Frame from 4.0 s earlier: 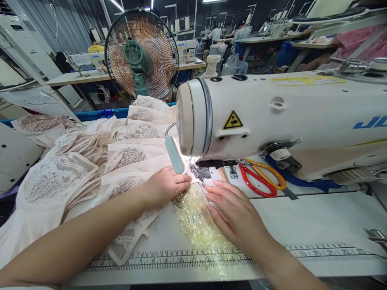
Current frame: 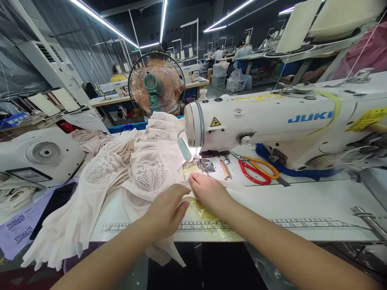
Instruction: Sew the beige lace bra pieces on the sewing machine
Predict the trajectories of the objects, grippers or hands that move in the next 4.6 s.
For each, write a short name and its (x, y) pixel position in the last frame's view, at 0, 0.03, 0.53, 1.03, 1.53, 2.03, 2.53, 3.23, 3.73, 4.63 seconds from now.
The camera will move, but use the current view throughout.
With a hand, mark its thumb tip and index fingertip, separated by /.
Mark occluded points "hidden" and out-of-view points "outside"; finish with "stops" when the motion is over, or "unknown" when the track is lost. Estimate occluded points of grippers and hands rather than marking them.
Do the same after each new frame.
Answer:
beige lace bra piece: (151, 181) (151, 181) (151, 175) (151, 174) (150, 176) (150, 174) (150, 173) (151, 169) stops
left hand: (183, 203)/(191, 196) (188, 200)/(195, 191) (201, 187)/(198, 174) (200, 180)/(198, 170) (201, 179)/(196, 175) (199, 180)/(197, 173) (193, 180)/(195, 177) (192, 176)/(198, 179) (192, 176)/(199, 177) (190, 181)/(197, 178)
right hand: (197, 186)/(189, 182) (197, 185)/(189, 182) (214, 204)/(205, 195) (211, 207)/(204, 195) (206, 212)/(199, 199) (200, 209)/(194, 197) (196, 204)/(191, 191) (216, 201)/(208, 194) stops

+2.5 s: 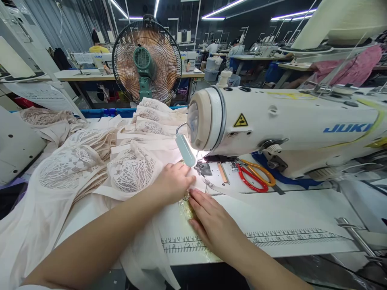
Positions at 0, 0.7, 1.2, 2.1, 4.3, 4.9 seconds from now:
beige lace bra piece: (136, 177) (137, 172) (137, 169) (136, 172) (142, 216) (152, 206)
left hand: (188, 184)/(190, 181) (187, 181)/(193, 183) (188, 181)/(195, 181) (185, 187)/(192, 182) (112, 172)/(116, 172) (187, 158)/(184, 161)
right hand: (192, 217)/(186, 200) (217, 214)/(207, 205) (217, 213)/(208, 207) (216, 214)/(208, 207) (213, 205)/(212, 210) (179, 214)/(176, 197)

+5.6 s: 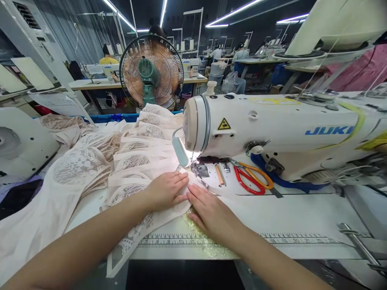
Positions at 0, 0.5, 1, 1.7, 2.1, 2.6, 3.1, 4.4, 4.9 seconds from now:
beige lace bra piece: (136, 192) (140, 188) (138, 185) (140, 182) (140, 181) (140, 180) (139, 176) (137, 171) (136, 169)
left hand: (188, 198)/(189, 180) (192, 192)/(192, 177) (191, 192)/(189, 183) (190, 190)/(191, 177) (190, 189)/(191, 176) (190, 190)/(191, 177) (187, 183)/(189, 172) (185, 177)/(190, 179) (170, 178)/(169, 183)
right hand: (190, 213)/(186, 194) (197, 216)/(192, 199) (197, 218)/(191, 204) (200, 213)/(193, 200) (200, 212)/(194, 200) (201, 213)/(193, 200) (202, 207)/(196, 193) (203, 205)/(199, 195) (205, 204)/(201, 198)

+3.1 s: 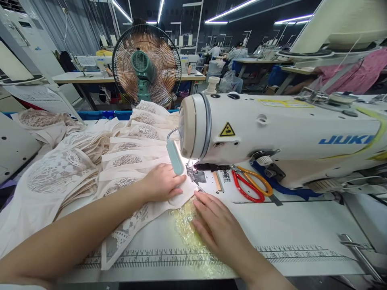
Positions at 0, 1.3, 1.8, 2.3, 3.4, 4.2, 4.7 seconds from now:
beige lace bra piece: (128, 184) (126, 177) (123, 177) (134, 162) (130, 149) stops
beige lace bra piece: (53, 172) (53, 172) (53, 172) (53, 172) (50, 184) (137, 245) (123, 193)
left hand: (181, 189)/(184, 176) (179, 183)/(185, 185) (162, 184)/(162, 189) (149, 177)/(153, 165) (38, 177)/(29, 176) (117, 284)/(115, 267) (108, 209)/(104, 211)
right hand: (197, 219)/(191, 202) (198, 216)/(194, 204) (200, 215)/(196, 207) (197, 221)/(195, 218) (195, 227)/(194, 223) outside/(198, 258) (193, 200)/(182, 194)

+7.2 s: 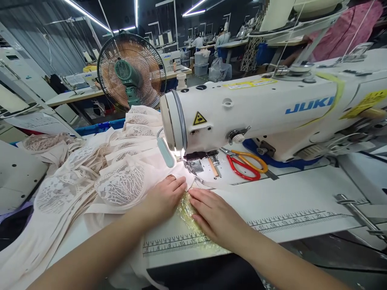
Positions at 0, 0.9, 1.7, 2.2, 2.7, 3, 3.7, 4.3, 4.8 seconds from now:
beige lace bra piece: (126, 189) (124, 183) (132, 209) (140, 262) (135, 218) (147, 213) (135, 207) (135, 201) (134, 191)
left hand: (181, 194)/(188, 186) (177, 178)/(180, 172) (124, 224)/(137, 202) (116, 207)/(122, 202) (140, 178)/(142, 177) (173, 159)/(170, 161) (181, 190)/(184, 180) (184, 183)/(185, 175) (181, 177)/(182, 171)
right hand: (196, 212)/(187, 202) (197, 211)/(188, 204) (180, 264)/(179, 279) (209, 230)/(214, 236) (177, 224)/(171, 210) (167, 231)/(157, 210) (183, 223)/(172, 207) (195, 215)/(184, 199) (196, 203)/(188, 195)

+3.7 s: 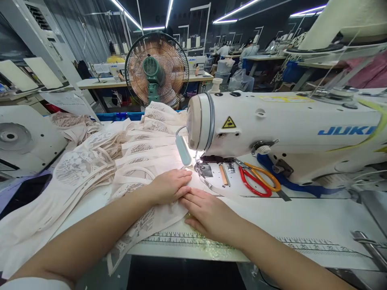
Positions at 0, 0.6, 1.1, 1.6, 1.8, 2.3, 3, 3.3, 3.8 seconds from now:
beige lace bra piece: (142, 195) (143, 190) (142, 181) (138, 183) (137, 178) (136, 168) (142, 164) (151, 149) (148, 159)
left hand: (189, 189)/(192, 180) (192, 183)/(194, 175) (190, 177)/(192, 171) (190, 194)/(197, 191) (189, 185)/(194, 185) (187, 170)/(188, 172) (160, 191)/(160, 174) (159, 170)/(163, 160) (146, 194)/(153, 180)
right hand: (186, 220)/(178, 202) (200, 215)/(190, 197) (202, 204)/(195, 195) (201, 202)/(194, 189) (202, 202)/(194, 191) (201, 202)/(195, 192) (202, 207)/(195, 202) (200, 210)/(193, 204) (199, 211)/(193, 205)

